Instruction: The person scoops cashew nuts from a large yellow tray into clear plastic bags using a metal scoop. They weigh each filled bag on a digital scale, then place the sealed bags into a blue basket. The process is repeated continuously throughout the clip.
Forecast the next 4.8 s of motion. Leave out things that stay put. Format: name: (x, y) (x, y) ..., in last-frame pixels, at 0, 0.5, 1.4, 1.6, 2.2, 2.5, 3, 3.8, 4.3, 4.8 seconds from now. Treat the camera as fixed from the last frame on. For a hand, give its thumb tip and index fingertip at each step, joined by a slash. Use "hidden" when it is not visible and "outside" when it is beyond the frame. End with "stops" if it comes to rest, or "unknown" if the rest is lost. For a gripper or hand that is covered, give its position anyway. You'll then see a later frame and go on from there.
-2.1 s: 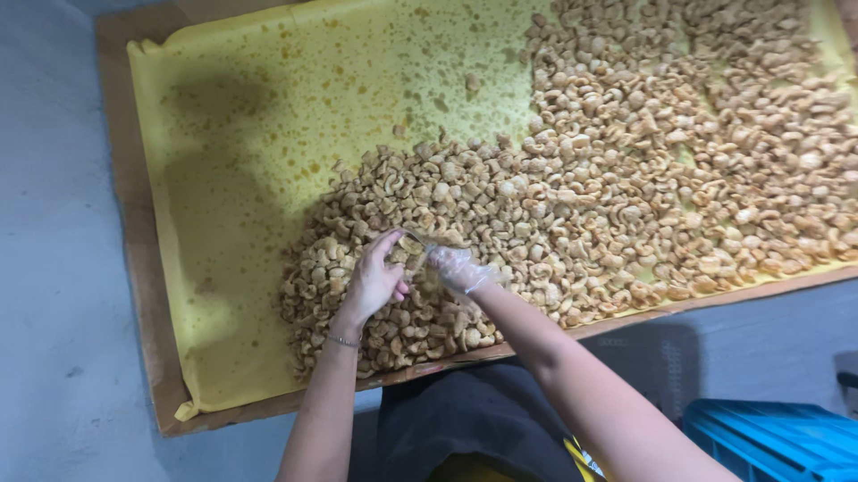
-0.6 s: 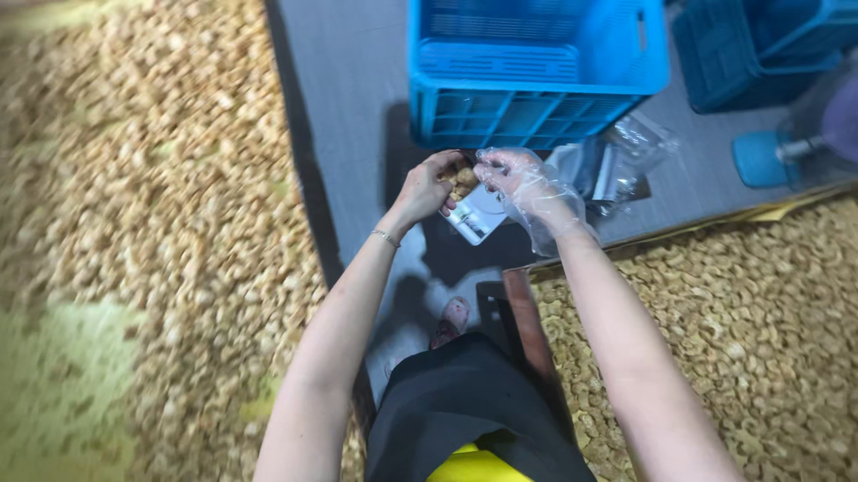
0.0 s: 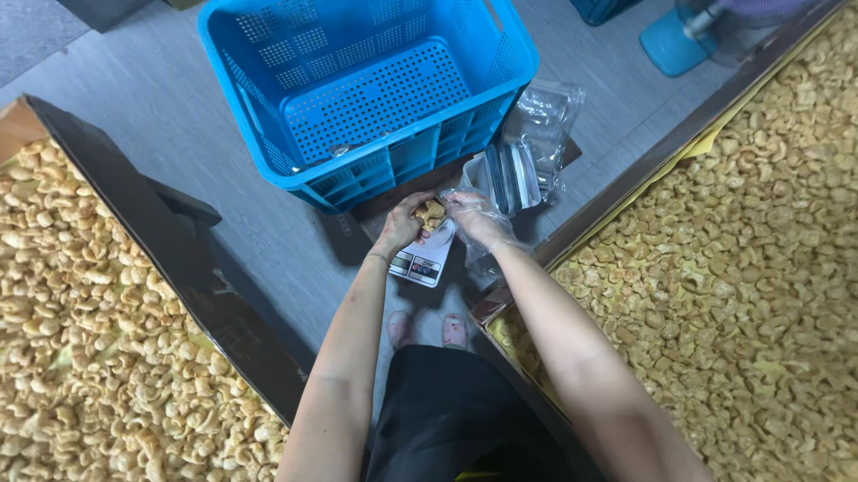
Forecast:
clear zip pouch of snacks: (429, 216) (427, 219) (424, 206) (439, 173) (314, 241) (189, 354) outside outside outside outside
left hand: (418, 224)/(433, 195) (407, 184)/(400, 199) (420, 195)/(422, 179) (406, 146)/(400, 148) (260, 229)/(258, 223) (120, 384)/(112, 374) outside outside outside outside
right hand: (447, 206)/(447, 198) (458, 196)/(466, 187) (477, 237)/(475, 235) (487, 232)/(477, 223) (392, 246)/(359, 231) (292, 318)/(259, 307) (198, 448)/(178, 460) outside outside outside

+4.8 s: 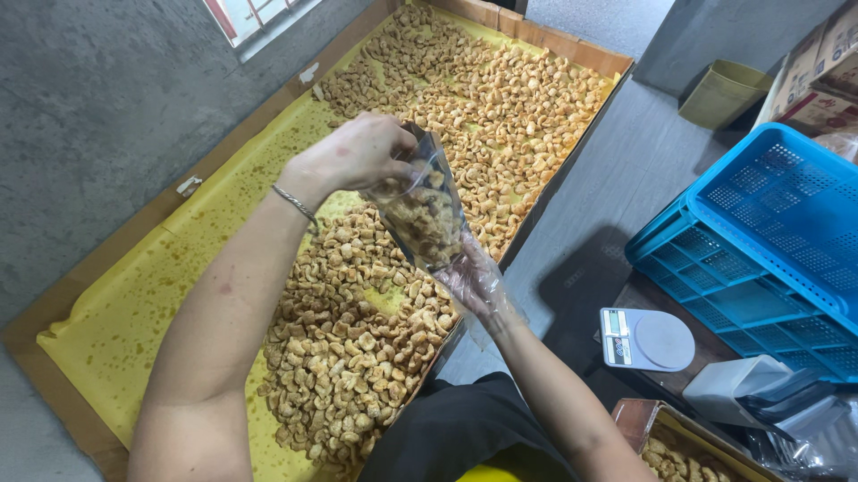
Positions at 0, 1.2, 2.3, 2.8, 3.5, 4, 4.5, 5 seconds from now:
clear zip pouch of snacks: (420, 201) (416, 204) (456, 326) (463, 350) (486, 337) (516, 325) (613, 293) (678, 283)
left hand: (420, 176)/(411, 159) (389, 191)/(392, 190) (452, 280)/(437, 273) (449, 297)/(437, 295) (466, 288)/(471, 272) (536, 279)/(527, 270) (565, 253)/(557, 251) (621, 257)/(619, 250)
right hand: (464, 237)/(448, 225) (466, 241)/(445, 224) (475, 282)/(461, 263) (463, 297)/(455, 292) (499, 293)/(489, 288) (537, 285)/(531, 280) (627, 280)/(619, 290) (680, 299)/(670, 303)

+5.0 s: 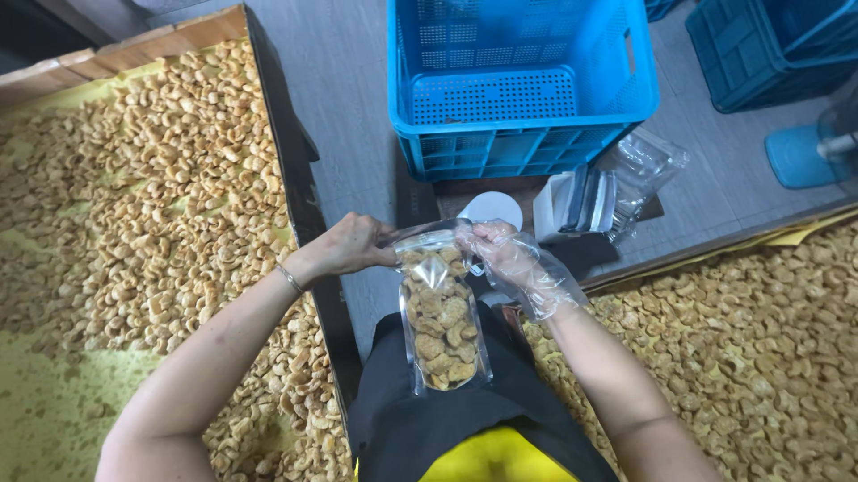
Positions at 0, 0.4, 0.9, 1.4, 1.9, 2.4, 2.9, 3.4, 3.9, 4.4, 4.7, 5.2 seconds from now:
clear zip pouch of snacks: (440, 308) (471, 238) outside (514, 38) (517, 58) (502, 78) (493, 3) (493, 3) (493, 3) hidden hidden hidden
clear plastic zip pouch: hidden hidden hidden hidden hidden hidden hidden (501, 150) (498, 163) (447, 135) (326, 173) (211, 340)
left hand: (393, 254)/(387, 245) (436, 201)/(440, 181) (464, 37)/(492, 19) (515, 110)/(533, 93) (522, 115)/(522, 122) (480, 129)/(478, 135) (536, 121)/(524, 137) (505, 161)/(503, 153) (497, 156)/(492, 164) (441, 159)/(435, 158) (342, 189)/(336, 193) (234, 352)/(228, 333)
right hand: (461, 238)/(459, 242) (496, 192)/(487, 193) (511, 34)/(506, 16) (539, 101)/(537, 95) (531, 133)/(538, 121) (522, 127)/(528, 117) (568, 124)/(568, 121) (513, 163)/(516, 153) (514, 163)/(516, 155) (442, 150)/(443, 151) (350, 180)/(350, 187) (234, 338)/(236, 339)

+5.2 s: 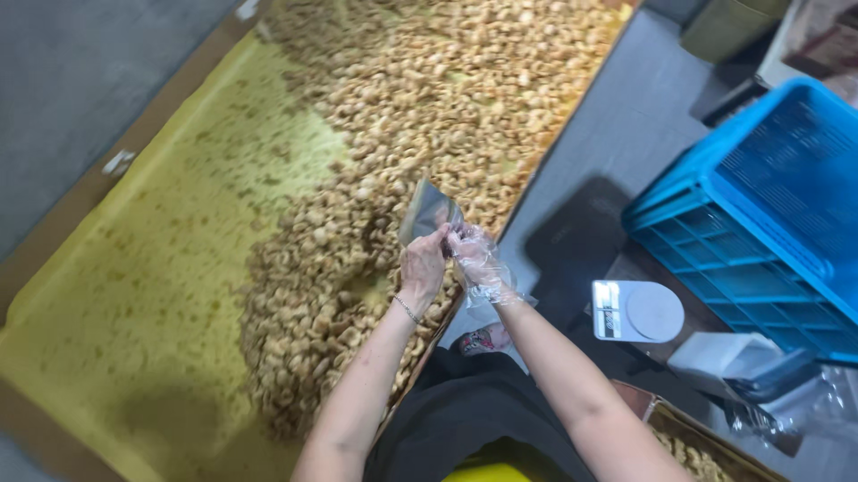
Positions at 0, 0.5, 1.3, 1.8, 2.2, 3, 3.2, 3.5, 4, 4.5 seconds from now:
clear plastic zip pouch: (432, 217) (337, 249) (324, 270) (331, 265) (327, 256) (311, 268) (252, 275) (162, 349) (186, 378) (205, 327)
left hand: (436, 241)/(446, 225) (336, 288)/(319, 256) (239, 293)/(256, 282) (287, 272)/(288, 273) (274, 266)/(268, 261) (313, 290)/(311, 286) (245, 290)/(253, 279) (157, 373)/(144, 332) (182, 407)/(162, 363) (197, 361)/(186, 313)
right hand: (446, 232)/(442, 232) (348, 260)/(345, 251) (384, 244)/(386, 240) (368, 260)/(366, 262) (374, 252)/(369, 256) (314, 269)/(306, 263) (250, 269)/(231, 273) (261, 365)/(237, 342) (350, 450)/(332, 447) (334, 349)/(316, 338)

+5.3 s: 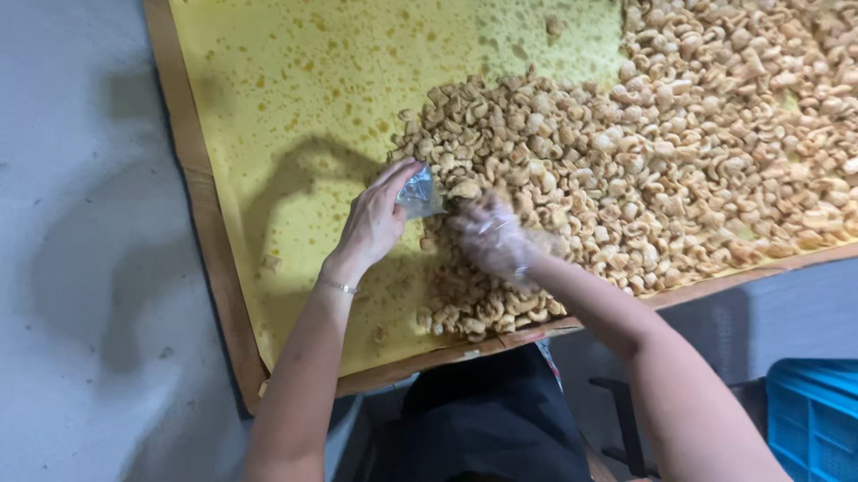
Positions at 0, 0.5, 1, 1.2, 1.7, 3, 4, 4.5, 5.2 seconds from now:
clear plastic zip pouch: (417, 193) (454, 203) (478, 209) (520, 213) (539, 202) (678, 213) (619, 196) (579, 152) (578, 153)
left hand: (393, 208)/(417, 162) (423, 217)/(453, 178) (454, 218)/(481, 184) (494, 217)/(524, 189) (512, 212)/(547, 171) (679, 240)/(676, 179) (591, 207)/(617, 162) (554, 178)/(564, 122) (558, 174)/(573, 122)
right hand: (479, 257)/(466, 237) (398, 304)/(390, 290) (476, 314)/(467, 303) (521, 285)/(509, 264) (565, 255)/(560, 226) (849, 201)/(811, 180) (739, 142)/(751, 141) (565, 93)/(589, 61) (583, 190)/(586, 145)

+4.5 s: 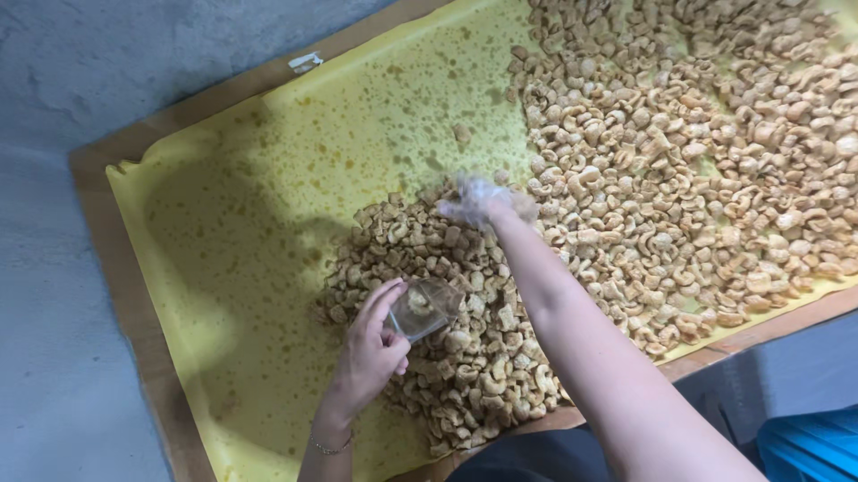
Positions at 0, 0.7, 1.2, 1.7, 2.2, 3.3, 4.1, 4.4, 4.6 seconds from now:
clear plastic zip pouch: (421, 309) (422, 309) (501, 299) (521, 312) (486, 350) (475, 337) (474, 340) (430, 341) (416, 341)
left hand: (402, 342)/(402, 285) (407, 336)/(410, 281) (495, 336)/(485, 277) (517, 341)/(501, 281) (465, 367)/(479, 319) (464, 339)/(476, 292) (456, 343)/(463, 299) (422, 364)/(419, 321) (409, 360)/(394, 328)
right hand: (439, 212)/(455, 177) (482, 295)/(473, 251) (568, 296)/(578, 258) (588, 324)/(559, 297) (596, 302)/(576, 285) (479, 342)/(476, 297) (495, 330)/(487, 289) (354, 333)/(364, 310) (292, 360)/(303, 336)

